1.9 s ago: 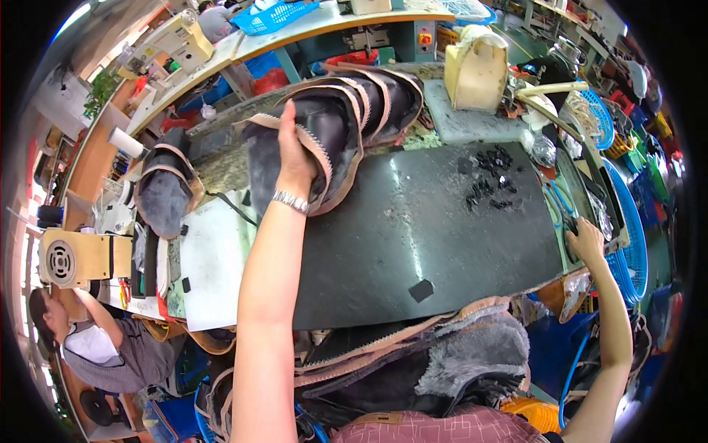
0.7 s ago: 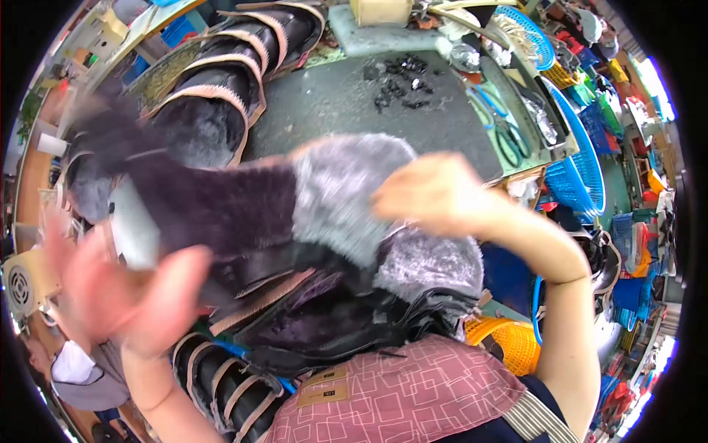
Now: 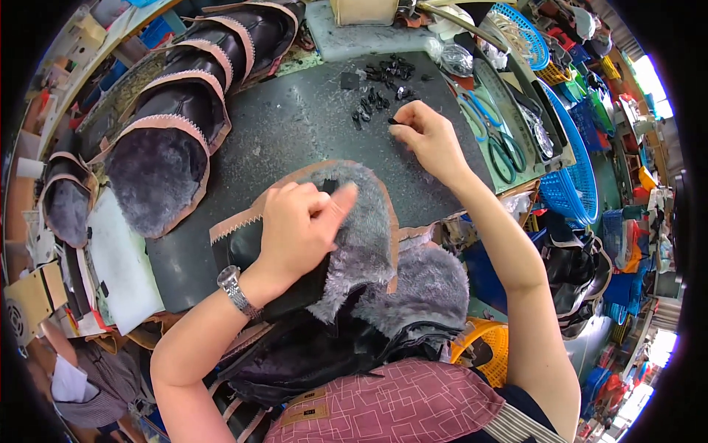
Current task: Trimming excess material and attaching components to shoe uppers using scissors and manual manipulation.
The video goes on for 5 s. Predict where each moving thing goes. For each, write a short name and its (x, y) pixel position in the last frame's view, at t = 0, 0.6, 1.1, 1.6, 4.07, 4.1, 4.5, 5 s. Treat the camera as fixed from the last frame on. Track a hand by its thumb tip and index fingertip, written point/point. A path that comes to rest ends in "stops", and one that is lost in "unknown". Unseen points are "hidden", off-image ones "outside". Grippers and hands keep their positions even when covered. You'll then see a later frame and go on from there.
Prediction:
black fur-lined boot upper: (315, 244) (312, 251) (311, 253) (313, 255) (304, 251) (302, 250) (273, 257) (278, 257)
small black zipper slider: (393, 121) (340, 173) (336, 175) (324, 181) (318, 195) (309, 192) (259, 233) (253, 220)
left hand: (354, 202)/(322, 226) (323, 193)/(322, 182) (322, 191)/(320, 187) (322, 187)/(318, 186) (308, 173)/(310, 176) (300, 170)/(302, 172) (245, 199)/(255, 198) (242, 190)/(253, 192)
right hand: (391, 129)/(395, 121) (343, 162)/(337, 156) (340, 162)/(339, 154) (329, 185)/(331, 178) (363, 251)/(366, 242) (352, 245)/(356, 236) (279, 241)/(245, 177) (286, 221)/(240, 145)

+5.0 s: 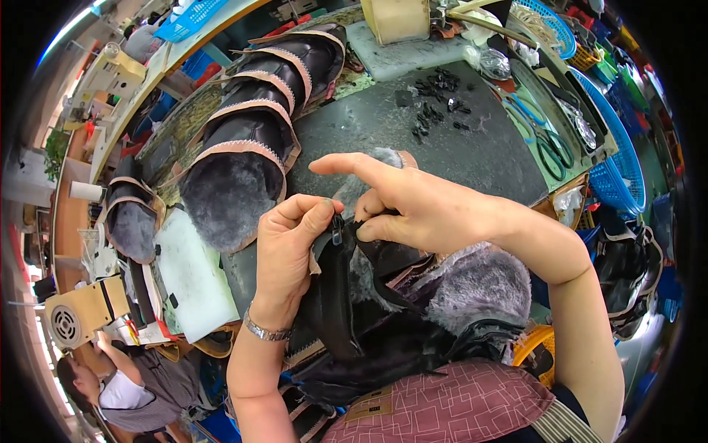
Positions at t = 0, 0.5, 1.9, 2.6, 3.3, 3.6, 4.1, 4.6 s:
small black zipper slider: (336, 230) (344, 230) (373, 239) (372, 242) (375, 248) stops
left hand: (325, 204)/(334, 205) (336, 212)/(342, 213) (360, 219)/(364, 227) (369, 224)/(369, 245) (371, 230)/(371, 242) (379, 234)/(379, 239) (367, 219)/(368, 234) (372, 233)/(374, 242)
right hand: (366, 229)/(320, 165) (367, 232)/(326, 167) (388, 237)/(360, 184) (391, 253)/(377, 241) (393, 265)/(375, 254) (395, 261)/(377, 252) (396, 267)/(379, 263) (397, 263)/(378, 257)

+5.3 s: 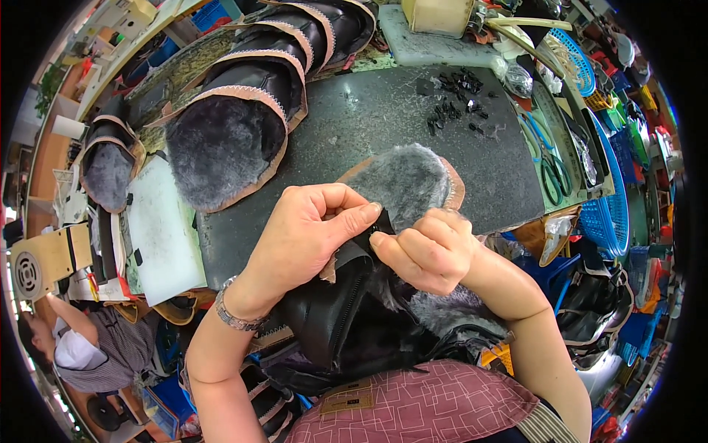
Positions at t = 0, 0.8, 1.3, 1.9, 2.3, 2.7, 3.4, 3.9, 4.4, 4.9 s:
black fur-lined boot upper: (360, 255) (360, 249) (357, 253) (321, 202) (345, 225) (368, 224) (372, 229) (379, 246) (367, 237) (364, 238)
green-handled scissors: (551, 166) (551, 166) (551, 166) (551, 166) (551, 166) (551, 166) (551, 167) (548, 194) (479, 224) (463, 222)
left hand: (371, 212)/(369, 220) (368, 200)/(367, 215) (368, 198)/(367, 212) (286, 102)/(288, 129) (322, 288)/(320, 249) (317, 280)/(323, 258) (336, 189)/(331, 183) (412, 202)/(401, 196) (387, 203)/(383, 195) (386, 198)/(379, 182)
right hand: (392, 241)/(379, 237) (391, 264)/(377, 260) (390, 251)/(379, 257) (398, 305)/(377, 304) (413, 213)/(433, 125) (409, 199)/(433, 100) (538, 185)/(544, 170) (544, 230)/(544, 189) (491, 265)/(509, 224) (474, 266)/(516, 226)

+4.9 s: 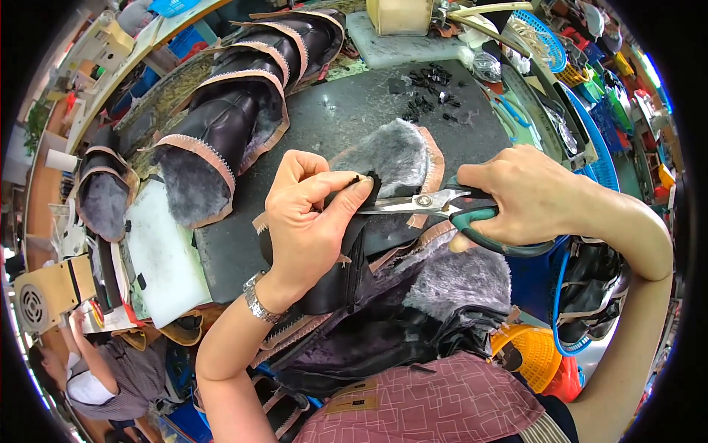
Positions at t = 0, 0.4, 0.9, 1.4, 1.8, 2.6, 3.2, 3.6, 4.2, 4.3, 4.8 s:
black fur-lined boot upper: (352, 227) (350, 227) (348, 224) (335, 222) (129, 255) (198, 151) (189, 175) stops
black fur-lined boot upper: (396, 316) (396, 316) (396, 316) (396, 316) (396, 316) (396, 316) (382, 320) (379, 312) (374, 299) (387, 297) (368, 219)
green-handled scissors: (445, 203) (447, 216) (442, 204) (438, 180) (544, 125) (529, 140) stops
left hand: (367, 188)/(359, 175) (368, 192)/(359, 178) (365, 184)/(354, 171) (317, 227)/(297, 191) (95, 252)/(87, 222) (188, 107)/(211, 96) (280, 355)/(308, 335) (301, 364)/(308, 342) (296, 332)/(322, 313) (293, 340)/(311, 319) (376, 216)/(381, 193)
right hand: (461, 241)/(497, 198) (456, 252)/(497, 220) (445, 243)/(484, 209) (436, 200)/(480, 216) (540, 131)/(557, 137) (428, 222)/(410, 185) (460, 326)/(444, 306) (460, 318)/(457, 299) (475, 296)/(485, 281) (520, 275)/(519, 239) (410, 257)/(411, 246)

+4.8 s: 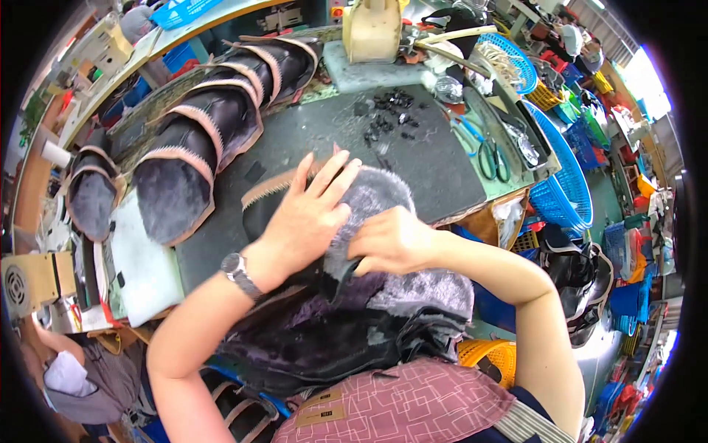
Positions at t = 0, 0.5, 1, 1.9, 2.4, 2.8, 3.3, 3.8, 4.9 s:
black fur-lined boot upper: (332, 227) (342, 220) (340, 231) (340, 232) (337, 232) (336, 233) (339, 235) (336, 234) (300, 223)
small black zipper slider: hidden (404, 133) (395, 146) (375, 174) (359, 183) (360, 193) (360, 204) (350, 206) (298, 195)
left hand: (334, 218)/(339, 197) (364, 200)/(343, 206) (349, 207)/(346, 185) (352, 193)/(349, 193) (351, 191)/(349, 193) (358, 186)/(358, 188) (359, 189)/(356, 189) (347, 185)/(348, 184) (289, 178)/(297, 177)
right hand: (365, 256)/(366, 246) (405, 135)/(406, 132) (389, 212)/(397, 202) (376, 175)/(371, 174) (361, 174)/(354, 169) (363, 207)/(357, 194) (411, 261)/(401, 249) (398, 266)/(401, 256) (318, 203)/(297, 148)

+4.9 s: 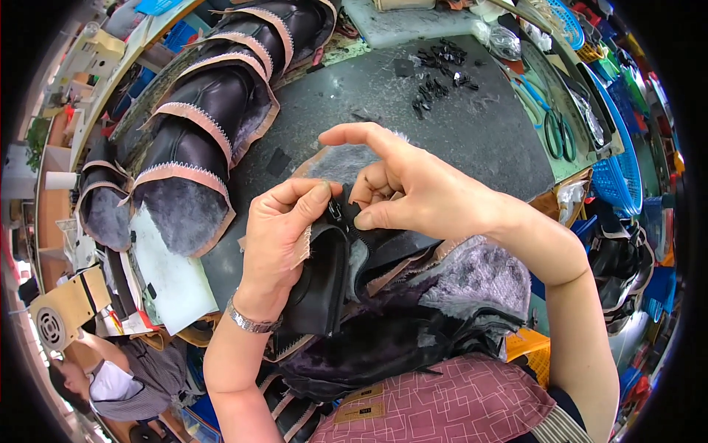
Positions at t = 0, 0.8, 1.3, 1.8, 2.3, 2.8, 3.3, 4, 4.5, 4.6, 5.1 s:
small black zipper slider: (336, 210) (348, 223) (347, 224) hidden hidden hidden (352, 233) hidden hidden hidden hidden
left hand: (322, 189)/(333, 183) (339, 201)/(346, 197) (339, 193)/(347, 201) (346, 195)/(352, 212) (337, 195)/(343, 207) (352, 208)/(343, 220) (347, 209)/(327, 232) (343, 210)/(325, 239) (339, 212)/(324, 240) (337, 214)/(324, 239) (331, 208)/(321, 235)
right hand: (365, 220)/(328, 143) (367, 211)/(343, 140) (374, 247)/(364, 225) (376, 258)/(360, 242) (378, 266)/(362, 249) (381, 245)/(362, 225) (384, 250)/(357, 236) (387, 256)/(351, 236) (374, 245)/(347, 236) (374, 244)/(347, 237) (376, 259)/(353, 259)

